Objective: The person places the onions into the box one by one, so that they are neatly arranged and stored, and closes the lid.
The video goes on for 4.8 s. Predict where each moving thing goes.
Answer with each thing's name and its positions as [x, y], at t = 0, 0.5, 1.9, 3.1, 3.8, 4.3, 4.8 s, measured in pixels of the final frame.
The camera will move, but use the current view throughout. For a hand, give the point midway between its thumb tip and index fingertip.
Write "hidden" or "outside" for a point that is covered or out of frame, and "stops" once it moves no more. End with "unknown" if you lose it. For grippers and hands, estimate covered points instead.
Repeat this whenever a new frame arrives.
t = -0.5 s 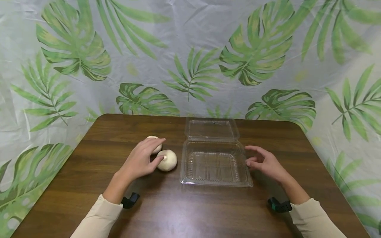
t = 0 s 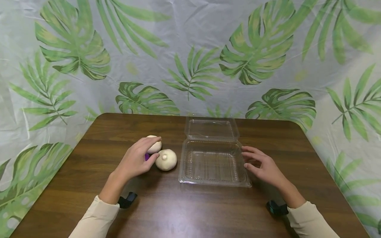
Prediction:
purple onion: [146, 157] [146, 157] [146, 157] [146, 157] [146, 157] [141, 162] [137, 163]
left hand: [162, 146] [154, 147] [135, 150] [138, 156] [143, 159] stops

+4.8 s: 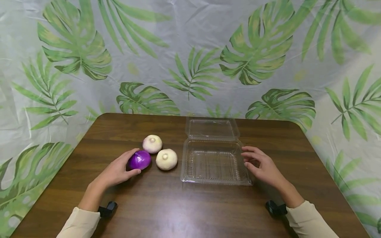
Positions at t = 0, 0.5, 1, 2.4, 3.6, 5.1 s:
purple onion: [140, 160] [139, 160] [138, 160] [139, 140] [154, 132] [187, 135]

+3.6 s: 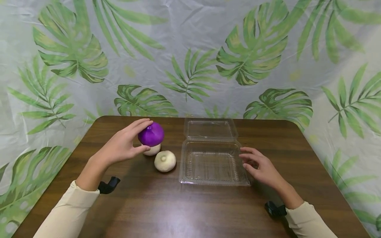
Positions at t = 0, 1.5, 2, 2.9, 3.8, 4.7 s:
purple onion: [151, 134] [185, 136] [193, 145] [215, 159] [222, 165] [224, 160]
left hand: [154, 135] [189, 137] [196, 145] [218, 157] [225, 163] [227, 159]

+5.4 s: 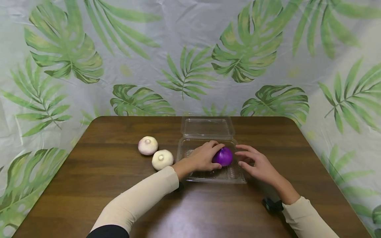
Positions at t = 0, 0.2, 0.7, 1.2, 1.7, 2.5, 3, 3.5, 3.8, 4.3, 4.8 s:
left hand: [226, 155] [226, 155] [226, 154] [226, 154] [226, 153] [217, 146] [190, 141] [166, 143] [156, 142] [147, 141] [147, 142]

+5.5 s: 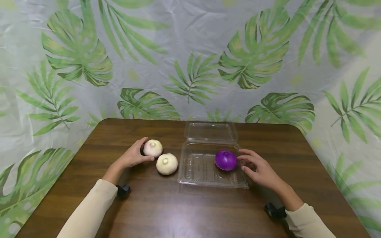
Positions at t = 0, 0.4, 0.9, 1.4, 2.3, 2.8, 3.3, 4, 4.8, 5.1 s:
white onion with a pink tinge: [153, 149] [153, 149] [152, 148] [152, 148] [156, 136] [173, 136] [183, 142] [196, 156] [203, 169] [203, 169]

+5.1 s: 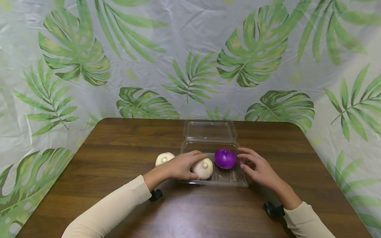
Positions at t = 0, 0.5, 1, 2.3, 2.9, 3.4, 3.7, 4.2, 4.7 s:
left hand: [206, 166] [207, 167] [208, 168] [209, 167] [209, 166] [186, 148] [165, 151] [159, 160] [162, 161]

